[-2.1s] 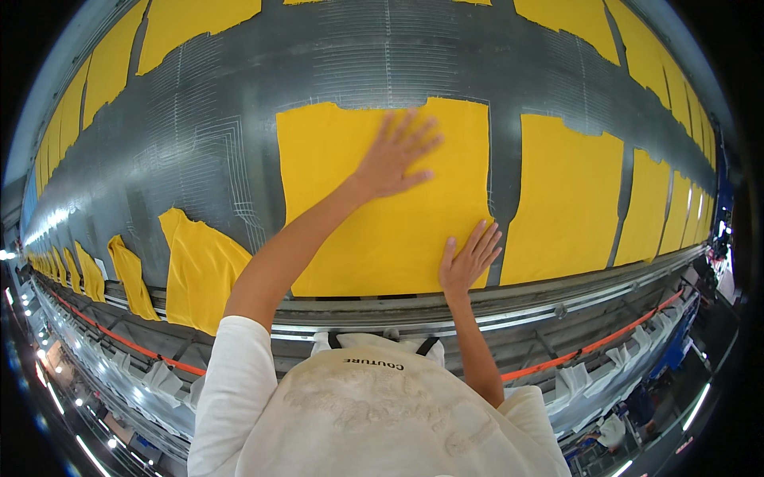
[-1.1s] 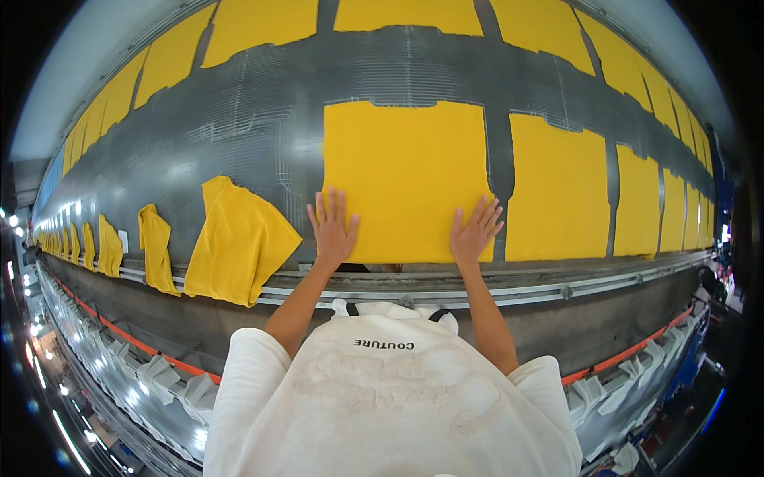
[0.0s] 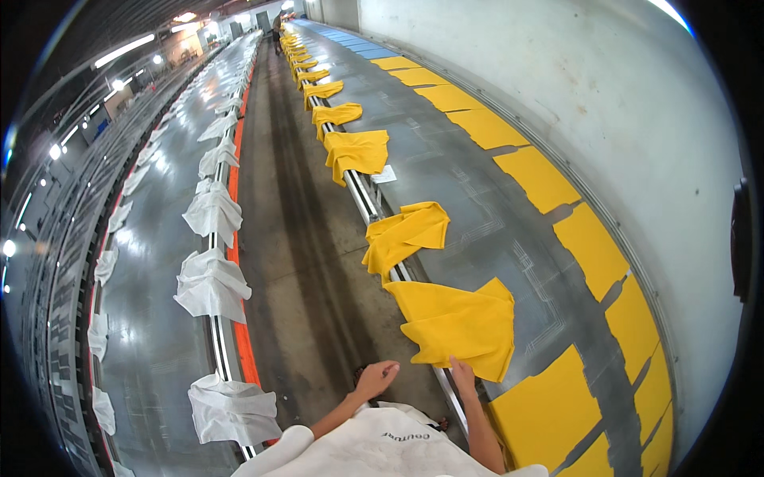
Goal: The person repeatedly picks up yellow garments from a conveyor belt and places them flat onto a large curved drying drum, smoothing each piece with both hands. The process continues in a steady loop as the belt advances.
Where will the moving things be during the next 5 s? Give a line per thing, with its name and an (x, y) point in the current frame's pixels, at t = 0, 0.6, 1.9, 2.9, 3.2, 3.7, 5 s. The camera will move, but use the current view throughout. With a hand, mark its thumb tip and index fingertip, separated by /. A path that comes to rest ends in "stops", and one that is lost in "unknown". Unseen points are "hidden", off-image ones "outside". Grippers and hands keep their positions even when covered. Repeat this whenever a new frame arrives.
yellow garment panel: (463, 324) (456, 331) (546, 251) (486, 314) (485, 315) (483, 315) (478, 319)
left hand: (398, 369)/(397, 366) (378, 317)/(379, 319) (512, 193)/(509, 190) (433, 271)/(442, 264) (431, 273)/(441, 266) (430, 272)/(440, 266) (411, 285)/(422, 279)
right hand: (450, 360)/(451, 368) (471, 371)/(460, 362) (610, 322)/(609, 320) (508, 385)/(505, 387) (506, 385)/(503, 386) (499, 385)/(496, 388) (485, 398)/(485, 400)

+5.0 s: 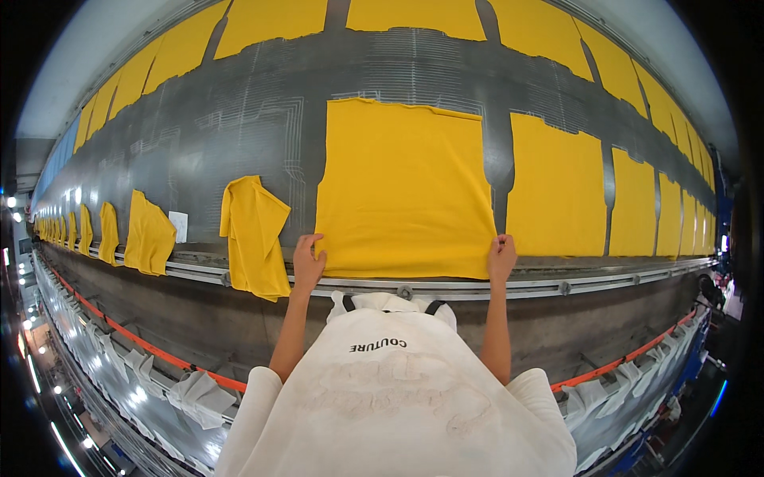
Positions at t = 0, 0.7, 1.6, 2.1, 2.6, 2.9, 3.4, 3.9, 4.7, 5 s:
left hand: (321, 252)/(320, 236) (314, 256)/(313, 238) (346, 255)/(345, 245) (360, 220)/(361, 211) (387, 203)/(386, 179) (409, 160)/(412, 130) (417, 135)/(418, 110) (415, 132)/(416, 107) stops
right hand: (495, 239)/(497, 239) (488, 238)/(495, 235) (489, 192)/(495, 191) (476, 128)/(481, 121) (469, 126)/(475, 113) (431, 158)/(434, 137) (422, 141)/(430, 118) (436, 123)/(442, 99) (476, 122)/(484, 114) (483, 113)/(485, 114)

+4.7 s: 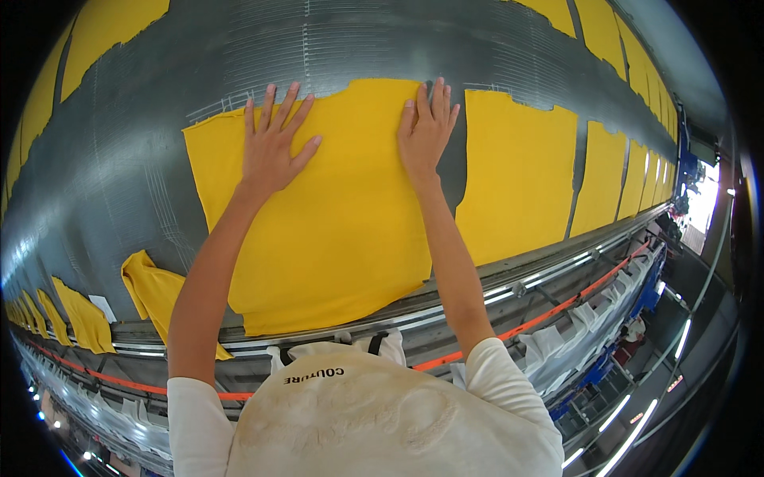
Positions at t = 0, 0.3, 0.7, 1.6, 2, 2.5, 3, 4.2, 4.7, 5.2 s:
yellow garment panel: (322, 209) (324, 209) (324, 208) (324, 209) (322, 207) (316, 206) (319, 203) (312, 200) (315, 192) (319, 194)
left hand: (317, 137)/(314, 97) (318, 136)/(313, 95) (357, 149)/(359, 107) (409, 121)/(406, 80) (397, 124)/(398, 88) (408, 160)/(410, 120) (438, 198)/(440, 156) (383, 229)/(391, 193) (314, 198)/(295, 161) (265, 126)/(257, 88)
right hand: (412, 104)/(424, 88) (422, 87)/(426, 88) (430, 91)/(432, 91) (423, 210)/(436, 204) (417, 169)/(422, 170) (422, 180)/(430, 174) (427, 244)/(439, 237) (424, 281)/(430, 276) (433, 280)/(440, 270) (432, 278)/(440, 269)

